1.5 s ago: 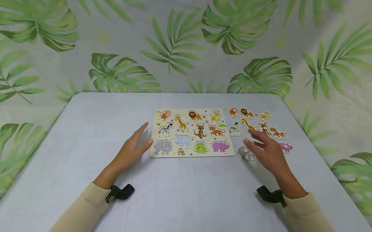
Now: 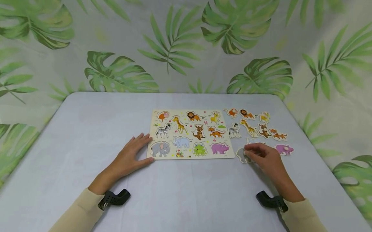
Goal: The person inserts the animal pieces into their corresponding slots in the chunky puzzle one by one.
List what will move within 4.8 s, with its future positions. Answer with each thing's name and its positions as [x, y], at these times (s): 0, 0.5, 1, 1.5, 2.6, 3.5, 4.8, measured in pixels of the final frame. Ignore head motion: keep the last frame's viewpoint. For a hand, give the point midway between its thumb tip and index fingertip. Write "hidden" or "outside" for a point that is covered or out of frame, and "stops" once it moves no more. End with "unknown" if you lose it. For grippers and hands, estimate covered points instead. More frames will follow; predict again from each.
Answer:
grey elephant puzzle piece: [245, 155] [244, 155] [245, 155] [244, 154] [234, 152] [214, 146] [187, 143]
right hand: [246, 149] [245, 151] [246, 152] [246, 151] [237, 148] [215, 143] [189, 140]

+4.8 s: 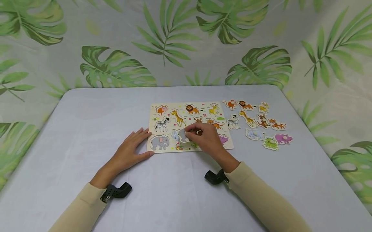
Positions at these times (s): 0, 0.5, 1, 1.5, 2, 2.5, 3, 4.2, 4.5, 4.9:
grey elephant puzzle piece: [186, 135] [176, 136] [166, 138] [159, 139] [157, 140] [157, 142] stops
right hand: [188, 132] [178, 134] [168, 135] [161, 136] [159, 137] [160, 138] stops

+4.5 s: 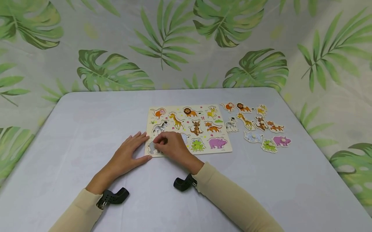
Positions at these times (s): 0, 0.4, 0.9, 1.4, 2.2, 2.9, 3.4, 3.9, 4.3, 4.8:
right hand: [158, 144] [158, 143] [162, 139] [174, 134] [193, 128] [211, 122] [220, 118] [228, 115] [232, 116] [233, 119]

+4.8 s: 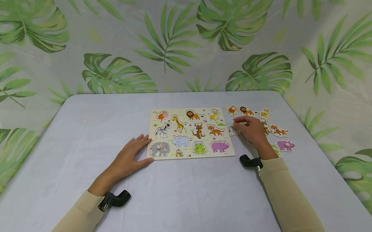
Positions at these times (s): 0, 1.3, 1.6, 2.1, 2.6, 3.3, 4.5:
striped zebra puzzle piece: [234, 130] [233, 130] [233, 130] [234, 129] [233, 128] [227, 127] [194, 120]
right hand: [235, 122] [235, 124] [235, 124] [236, 123] [236, 122] [229, 121] [197, 115]

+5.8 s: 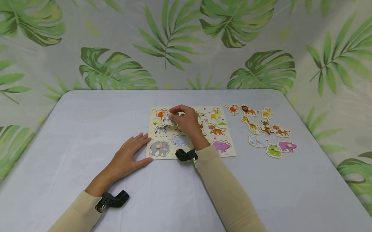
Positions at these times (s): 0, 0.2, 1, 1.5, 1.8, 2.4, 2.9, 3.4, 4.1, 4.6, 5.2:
striped zebra puzzle piece: [169, 119] [166, 121] [162, 126] [161, 128] stops
right hand: [172, 114] [170, 116] [165, 120] [164, 123] [164, 124] [164, 125] [164, 126] [164, 126] [164, 126] [164, 125] [168, 121]

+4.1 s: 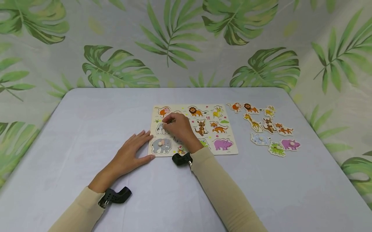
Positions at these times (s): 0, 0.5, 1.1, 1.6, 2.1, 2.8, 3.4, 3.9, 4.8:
right hand: [166, 123] [166, 122] [170, 118] [186, 109] [199, 103] [218, 96] [236, 96] [240, 99] [241, 102]

